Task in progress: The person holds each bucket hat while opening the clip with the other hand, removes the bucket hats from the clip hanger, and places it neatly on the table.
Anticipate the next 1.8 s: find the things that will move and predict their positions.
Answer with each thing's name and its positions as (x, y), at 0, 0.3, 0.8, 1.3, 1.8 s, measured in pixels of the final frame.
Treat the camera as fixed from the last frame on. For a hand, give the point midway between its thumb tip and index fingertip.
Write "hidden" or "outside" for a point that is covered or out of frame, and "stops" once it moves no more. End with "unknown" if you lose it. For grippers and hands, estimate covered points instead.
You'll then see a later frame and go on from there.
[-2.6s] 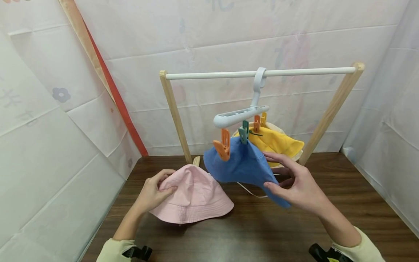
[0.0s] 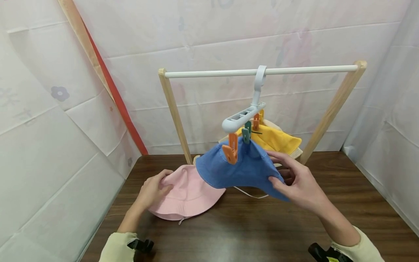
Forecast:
white clip hanger with colored clips: (247, 115) (246, 115) (249, 116) (251, 117) (256, 118)

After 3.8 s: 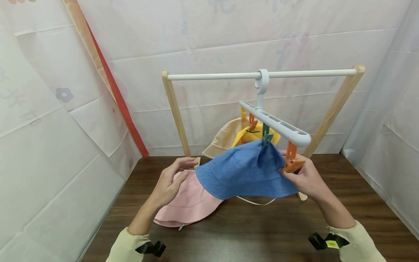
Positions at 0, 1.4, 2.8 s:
left hand: (186, 166) (210, 167) (225, 171)

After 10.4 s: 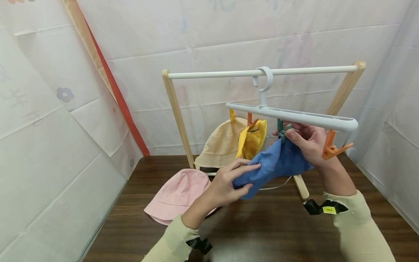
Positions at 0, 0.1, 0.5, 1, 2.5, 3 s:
blue bucket hat: (272, 164) (272, 165) (271, 166) (271, 166) (271, 173) (271, 175)

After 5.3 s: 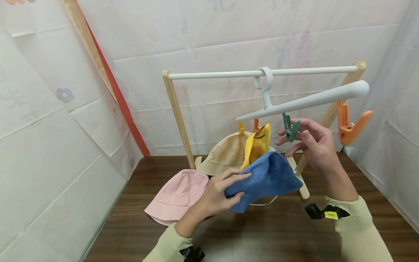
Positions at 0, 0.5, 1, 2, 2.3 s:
blue bucket hat: (264, 179) (261, 179) (256, 180) (248, 184) (244, 184)
left hand: (242, 185) (239, 186) (233, 186) (226, 188) (222, 187)
right hand: (288, 127) (287, 135) (286, 138) (287, 141) (287, 143)

